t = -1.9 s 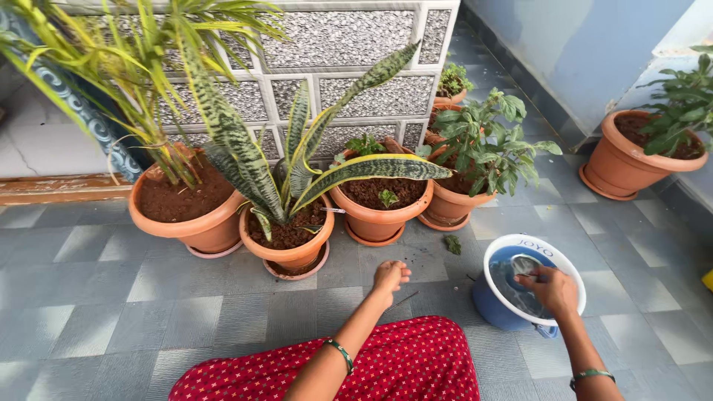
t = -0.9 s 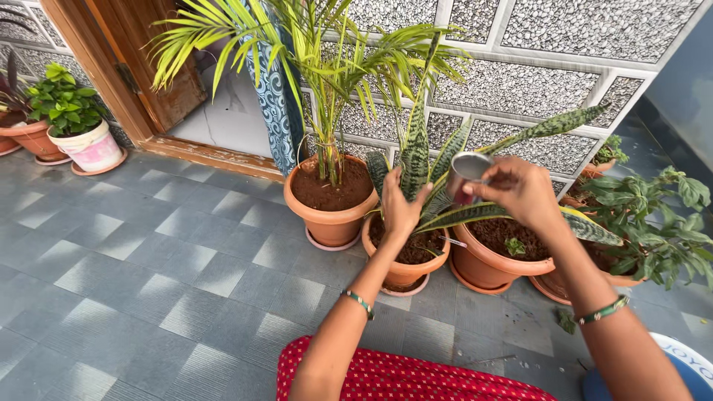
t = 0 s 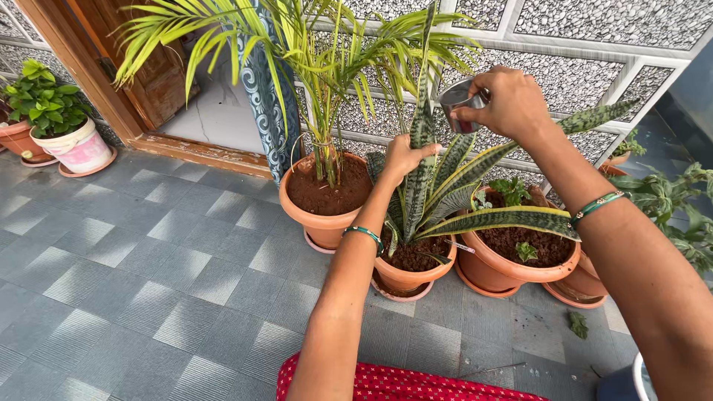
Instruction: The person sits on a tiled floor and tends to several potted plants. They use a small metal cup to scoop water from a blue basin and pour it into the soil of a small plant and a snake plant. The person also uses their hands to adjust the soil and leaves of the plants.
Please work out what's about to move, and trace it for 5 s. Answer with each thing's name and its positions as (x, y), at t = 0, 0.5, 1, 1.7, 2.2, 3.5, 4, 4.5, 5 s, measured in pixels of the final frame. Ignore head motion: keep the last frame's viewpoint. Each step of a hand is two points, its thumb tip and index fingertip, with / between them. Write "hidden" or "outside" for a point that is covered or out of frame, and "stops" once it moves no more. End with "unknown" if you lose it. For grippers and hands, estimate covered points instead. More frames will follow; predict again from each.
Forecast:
small metal cup: (461, 107) (467, 114) (472, 119) (510, 127) (527, 128) (540, 42) (532, 63) (550, 107) (559, 129)
left hand: (439, 147)/(418, 151) (441, 158)/(434, 155) (441, 171)/(424, 172) (464, 166)/(453, 155) (502, 174)/(475, 157) (499, 76)/(498, 72) (471, 118)/(456, 98) (452, 168)/(448, 165) (471, 191)/(449, 173)
right hand: (456, 118)/(476, 96) (462, 128)/(480, 105) (469, 130)/(486, 108) (506, 142)/(523, 121) (522, 142)/(539, 124) (536, 49)/(565, 24) (523, 76)/(550, 52) (544, 116)/(571, 98) (550, 143)/(575, 127)

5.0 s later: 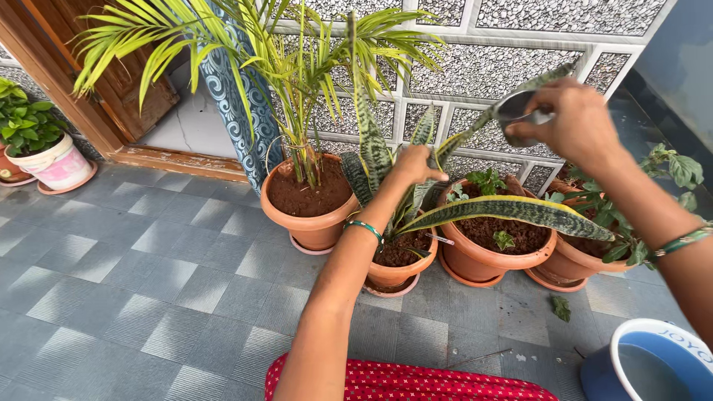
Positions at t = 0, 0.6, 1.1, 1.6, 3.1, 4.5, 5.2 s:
small metal cup: (519, 118) (473, 126) (475, 127) (505, 122) (483, 75) (477, 77) (436, 96)
left hand: (447, 183)/(425, 167) (444, 182)/(426, 166) (447, 184)/(437, 171) (482, 223)/(488, 185) (436, 112)/(418, 124) (442, 123)/(440, 137) (419, 187)/(412, 188)
right hand: (512, 132)/(535, 115) (470, 147)/(481, 124) (472, 142)/(489, 121) (503, 128)/(523, 112) (480, 73)/(504, 62) (475, 104)/(485, 80) (437, 119)/(447, 97)

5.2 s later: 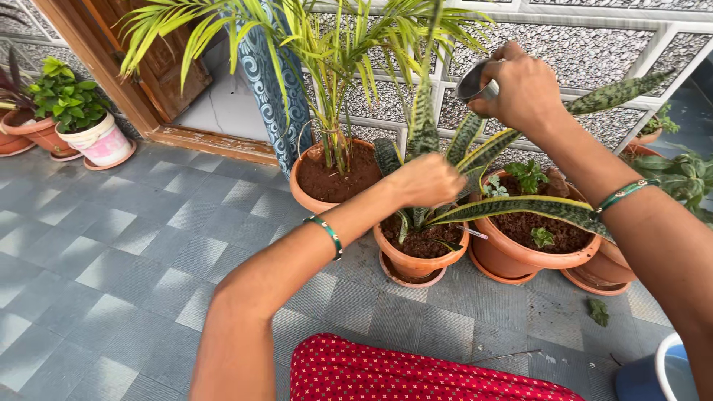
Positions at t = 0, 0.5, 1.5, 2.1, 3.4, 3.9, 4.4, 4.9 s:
small metal cup: (477, 85) (444, 96) (508, 89) (511, 84) outside outside outside outside
left hand: (451, 183)/(443, 182) (403, 151)/(385, 137) (415, 133)/(416, 134) (401, 145)/(403, 139) (592, 318)/(578, 314) (625, 363)/(628, 342) (501, 311)/(487, 299) (388, 254)/(371, 267)
right hand: (476, 110)/(489, 86) (450, 126)/(457, 100) (513, 119)/(518, 95) (510, 110)/(502, 95) outside (675, 400)/outside (589, 312)/(595, 308) (418, 271)/(436, 268)

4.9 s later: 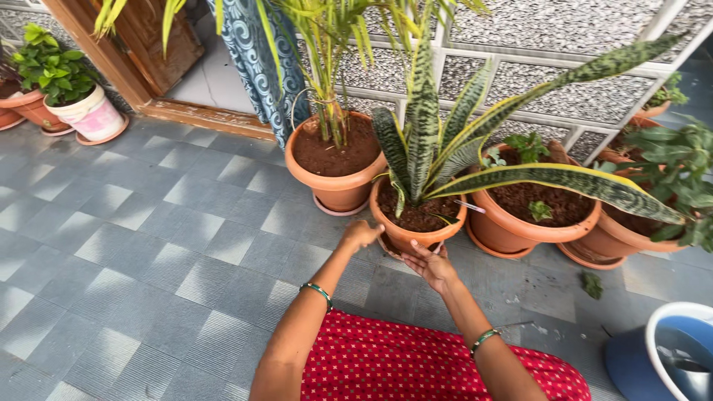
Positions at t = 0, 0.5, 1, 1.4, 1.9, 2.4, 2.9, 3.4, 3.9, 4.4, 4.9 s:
snake plant in terracotta pot: (419, 214) (414, 207) (426, 195) (421, 192) stops
palm plant in terracotta pot: (336, 154) (330, 149) (335, 154) (332, 156) (331, 174) (332, 176) (324, 180) stops
thin metal digging tool: (474, 207) (474, 207) (474, 207) (462, 193) (465, 191) (469, 183) (459, 183) (457, 198) (475, 212) (471, 211) (463, 203)
left hand: (385, 227)/(369, 241) (322, 176)/(330, 185) (319, 182)/(326, 188) (321, 181)/(330, 184) (296, 195)/(305, 204) (294, 193)/(277, 207) (285, 193)/(271, 203) stops
right hand: (414, 243)/(433, 240) (410, 229)/(426, 227) (431, 213)/(441, 208) (453, 211)/(468, 200) (469, 204)/(473, 189) (469, 189)/(478, 187) (463, 191)/(472, 171) (465, 211)/(467, 209) (487, 222)/(491, 219) (486, 217)/(477, 227) (476, 208)/(477, 211)

